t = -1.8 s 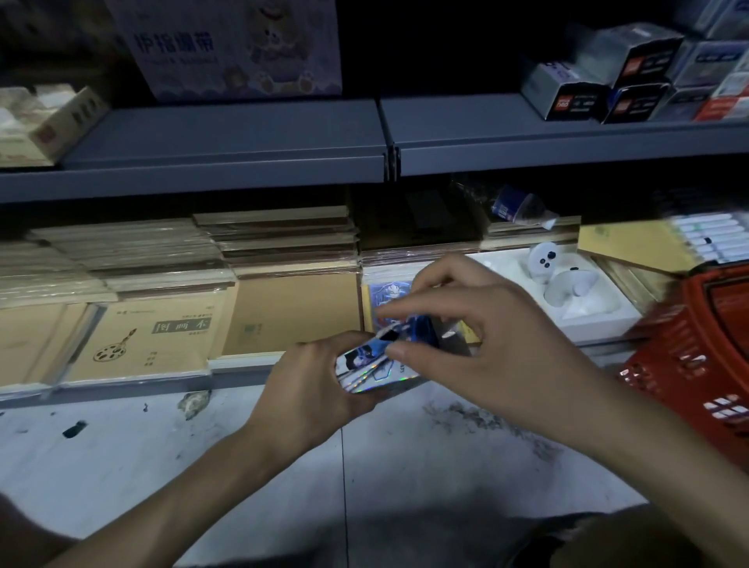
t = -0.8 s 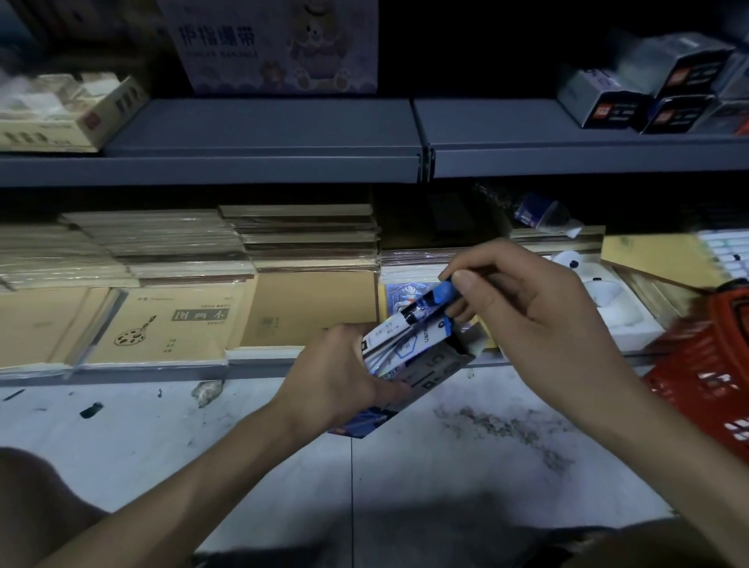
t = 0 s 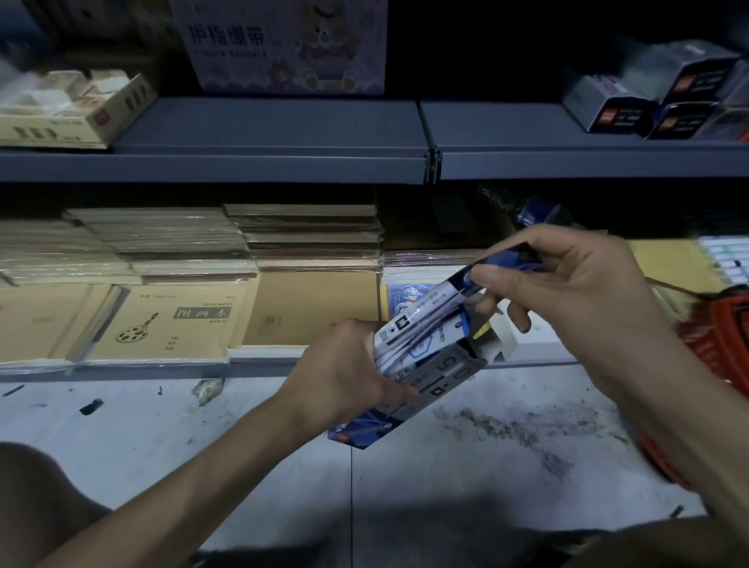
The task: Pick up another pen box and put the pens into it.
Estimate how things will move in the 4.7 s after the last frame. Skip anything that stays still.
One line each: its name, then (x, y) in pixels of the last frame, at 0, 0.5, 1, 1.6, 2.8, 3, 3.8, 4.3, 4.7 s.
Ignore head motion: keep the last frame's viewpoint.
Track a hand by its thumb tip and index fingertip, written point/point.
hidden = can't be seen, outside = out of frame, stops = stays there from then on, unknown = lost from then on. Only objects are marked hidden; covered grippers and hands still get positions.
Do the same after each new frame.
blue and silver pen refill box: (415, 392) (401, 371) (397, 350) (398, 339) (405, 329) (407, 328) (412, 329) (415, 357) (432, 373)
bunch of pen refill packets: (421, 345) (368, 335) (361, 315) (360, 312) (366, 315) (368, 316) (370, 318) (390, 343) (402, 366)
blue and white pen refill packet: (448, 297) (530, 235) (511, 256) (511, 255) (528, 252) (517, 257) (441, 305) hidden hidden
left hand: (419, 391)/(399, 361) (398, 380)/(384, 354) (395, 356)/(377, 334) (394, 352)/(376, 336) (396, 351)/(383, 335) (395, 350)/(382, 338) (392, 356)/(383, 334) (394, 374)/(392, 345) (396, 388)/(396, 350)
right hand: (479, 275)/(481, 274) (579, 212)/(584, 215) (527, 250)/(524, 250) (527, 240)/(530, 249) (538, 242)/(560, 248) (525, 249)/(545, 253) (458, 292)/(476, 298) (448, 308)/(442, 307) (425, 339)/(418, 344)

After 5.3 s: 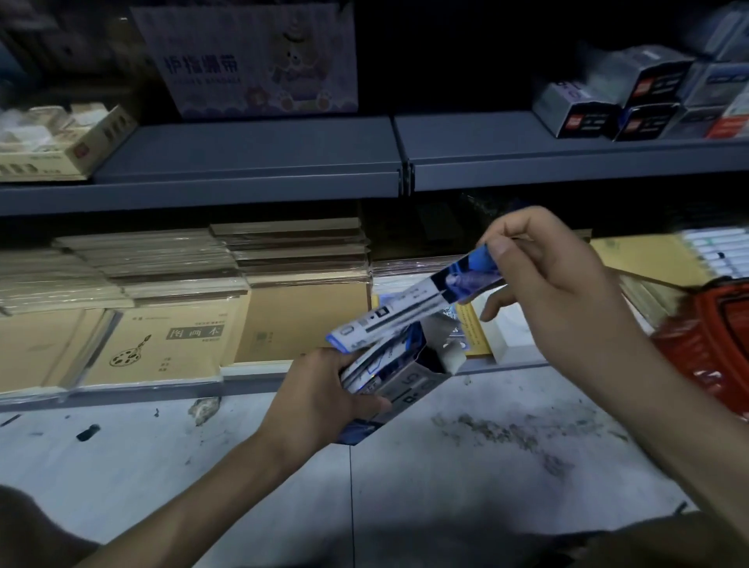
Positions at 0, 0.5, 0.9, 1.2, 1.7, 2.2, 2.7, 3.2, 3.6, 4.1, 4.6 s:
blue and silver pen refill box: (404, 389) (406, 389) (388, 377) (382, 364) (387, 349) (393, 343) (393, 344) (419, 364) (422, 369) (417, 359) (419, 357)
bunch of pen refill packets: (380, 362) (382, 360) (353, 347) (345, 337) (353, 332) (353, 331) (353, 330) (375, 345) (376, 349) (369, 340) (377, 337)
blue and white pen refill packet: (419, 300) (420, 294) (473, 244) (480, 264) (480, 264) (481, 271) (480, 270) (493, 258) (503, 265) (507, 268) (451, 314)
left hand: (389, 404)/(372, 390) (395, 405)/(379, 380) (384, 389)/(373, 375) (376, 374)/(368, 363) (378, 366)/(359, 368) (380, 364)/(369, 356) (383, 360)/(372, 354) (403, 377)/(401, 386) (408, 383)/(402, 398) (402, 374)/(387, 390) (406, 373)/(395, 369)
right hand: (499, 239)/(488, 255) (456, 290)/(453, 281) (523, 234)/(513, 229) (525, 241)/(519, 241) (521, 240)/(531, 252) (517, 252)/(530, 257) (524, 248)/(533, 253) (470, 280)/(480, 265) (477, 300)/(484, 283) (477, 298)/(486, 294) (460, 280)/(483, 264)

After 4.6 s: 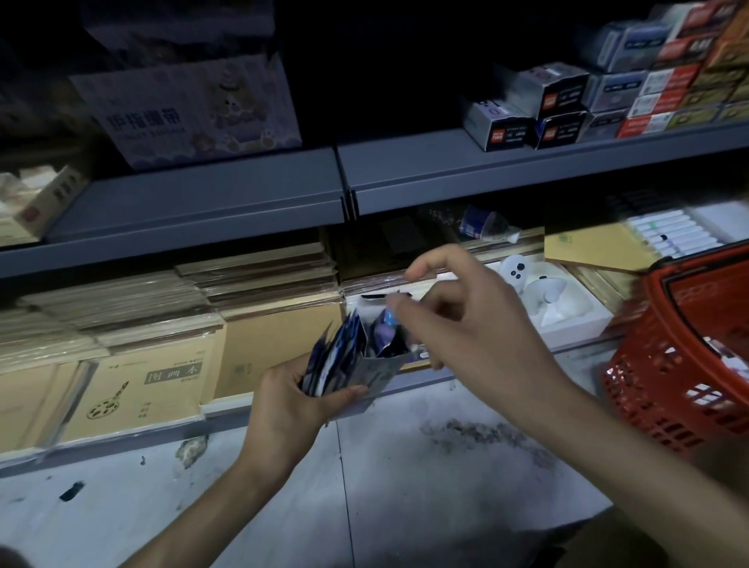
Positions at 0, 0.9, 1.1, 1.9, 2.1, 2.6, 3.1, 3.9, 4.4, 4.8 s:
blue and silver pen refill box: (376, 371) (379, 373) (376, 379) (358, 375) (353, 389) (357, 439) (369, 450) (391, 450) (396, 446) (375, 427)
bunch of pen refill packets: (334, 357) (337, 345) (341, 350) (331, 354) (333, 373) (332, 403) (334, 415) (358, 417) (367, 417) (339, 426)
blue and white pen refill packet: hidden hidden hidden hidden hidden hidden (329, 378) (335, 353) (363, 337) (381, 325)
left hand: (367, 388)/(351, 386) (382, 381)/(366, 378) (380, 385)/(365, 380) (350, 390)/(326, 396) (337, 407)/(323, 403) (351, 443)/(332, 441) (365, 438)/(361, 399) (385, 455)/(383, 411) (388, 450)/(388, 404) (369, 436)/(364, 400)
right hand: (392, 297)/(411, 280) (391, 313)/(388, 304) (384, 303)/(380, 308) (367, 329)/(355, 315) (350, 336)/(336, 315) (331, 357)/(328, 368) (345, 329)/(341, 337) (351, 282)/(352, 282) (328, 352)/(331, 335) (353, 320)/(368, 322)

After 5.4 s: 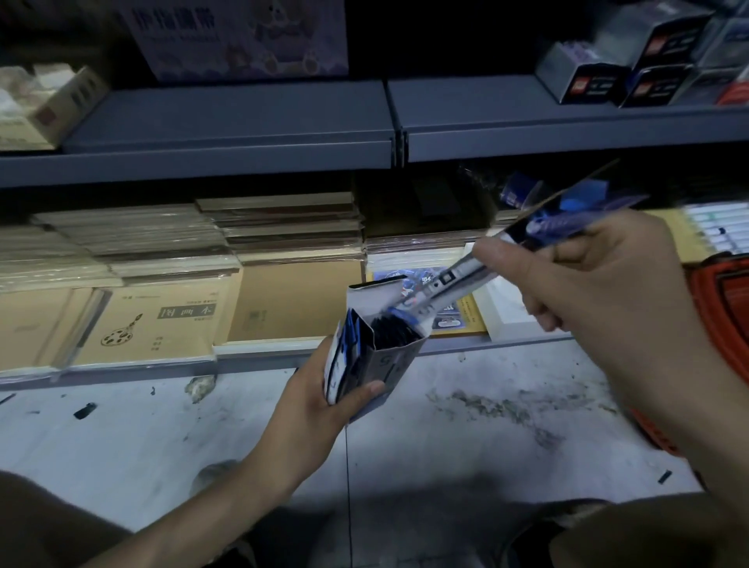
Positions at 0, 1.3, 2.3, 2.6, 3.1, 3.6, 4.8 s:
blue and silver pen refill box: (387, 357) (413, 324) (411, 317) (412, 318) (421, 314) (416, 301) (413, 363)
bunch of pen refill packets: (346, 357) (377, 349) (376, 341) (378, 339) (384, 339) (381, 329) (375, 356)
blue and white pen refill packet: (506, 249) (438, 306) (426, 303) (423, 300) hidden hidden hidden
blue and white pen refill packet: hidden hidden hidden hidden hidden (389, 325) (498, 239)
left hand: (374, 383)/(368, 344) (398, 368)/(388, 324) (396, 360)/(388, 319) (399, 361)/(389, 319) (397, 358)/(392, 324) (391, 359)/(382, 338) (406, 371)/(396, 332)
right hand: (487, 238)/(523, 305) (423, 305)/(445, 330) (436, 307)/(454, 349) (429, 302)/(432, 317) (441, 290)/(446, 305) (394, 332)/(407, 348) (517, 204)/(530, 191)

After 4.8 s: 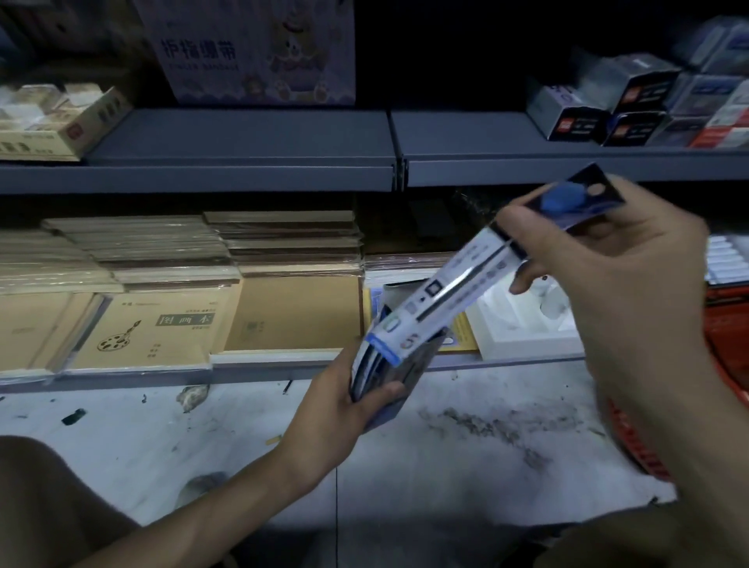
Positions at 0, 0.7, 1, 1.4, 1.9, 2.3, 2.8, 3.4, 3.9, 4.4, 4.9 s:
blue and silver pen refill box: (406, 375) (410, 340) (408, 339) (416, 331) (416, 326) (416, 322) (426, 320) (418, 328) (427, 319) (424, 320) (411, 343)
bunch of pen refill packets: (370, 367) (375, 349) (373, 349) (381, 350) (382, 351) (381, 346) (388, 347) (381, 336) (389, 344) (386, 349) (383, 339)
blue and white pen refill packet: (486, 260) (499, 265) (490, 269) (453, 298) (437, 307) (429, 303) hidden hidden hidden hidden hidden
left hand: (399, 382)/(391, 344) (395, 368)/(391, 332) (392, 367)/(387, 328) (399, 368)/(396, 328) (394, 371)/(390, 328) (395, 363)/(391, 327) (403, 366)/(400, 325) (404, 358)/(399, 322) (411, 361)/(407, 322) (404, 366)/(404, 320) (404, 364)/(406, 331)
right hand: (503, 230)/(514, 219) (547, 228)/(537, 230) (519, 246)/(514, 242) (419, 302)/(443, 287) (420, 312)/(434, 314) (423, 305)/(425, 315) (439, 321)/(439, 365) (454, 312)/(435, 319) (448, 303)/(445, 318) (437, 320)/(441, 360) (438, 316)/(441, 359)

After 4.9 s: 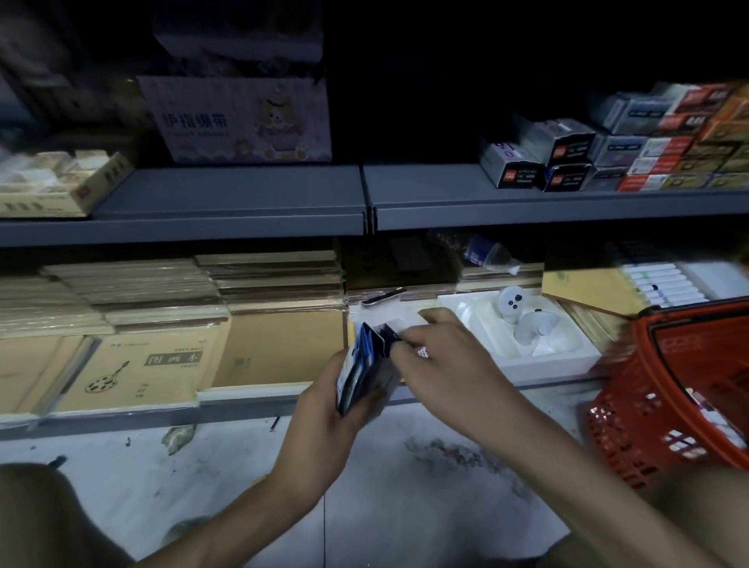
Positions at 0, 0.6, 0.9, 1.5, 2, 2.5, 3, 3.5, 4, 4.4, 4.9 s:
blue and silver pen refill box: (382, 369) (398, 380) (405, 378) (407, 387) (377, 401) (375, 423) (398, 407) (394, 400) (369, 400) (359, 390) (381, 392)
bunch of pen refill packets: (356, 367) (370, 318) (389, 307) (396, 330) (364, 353) (345, 388) (367, 381) (361, 391) (341, 387) (331, 383) (354, 385)
blue and white pen refill packet: hidden hidden (392, 289) (404, 310) (365, 339) (343, 356) (379, 328) (413, 286) (442, 274) (419, 290) (410, 312)
left hand: (376, 389)/(376, 358) (397, 342)/(391, 318) (411, 342)/(393, 324) (420, 349)/(395, 339) (386, 373)/(378, 348) (369, 399)/(373, 368) (394, 398)/(397, 368) (392, 394)/(389, 358) (362, 413)/(354, 375) (354, 404)/(343, 368) (370, 413)/(363, 374)
right hand: (401, 342)/(405, 381) (385, 301)/(380, 304) (378, 308)/(398, 304) (389, 304)/(426, 334) (353, 342)/(377, 350) (348, 376)/(328, 318) (394, 290)/(407, 275) (399, 280)/(420, 265) (429, 265)/(453, 276) (403, 283)/(438, 322) (386, 313)/(411, 324)

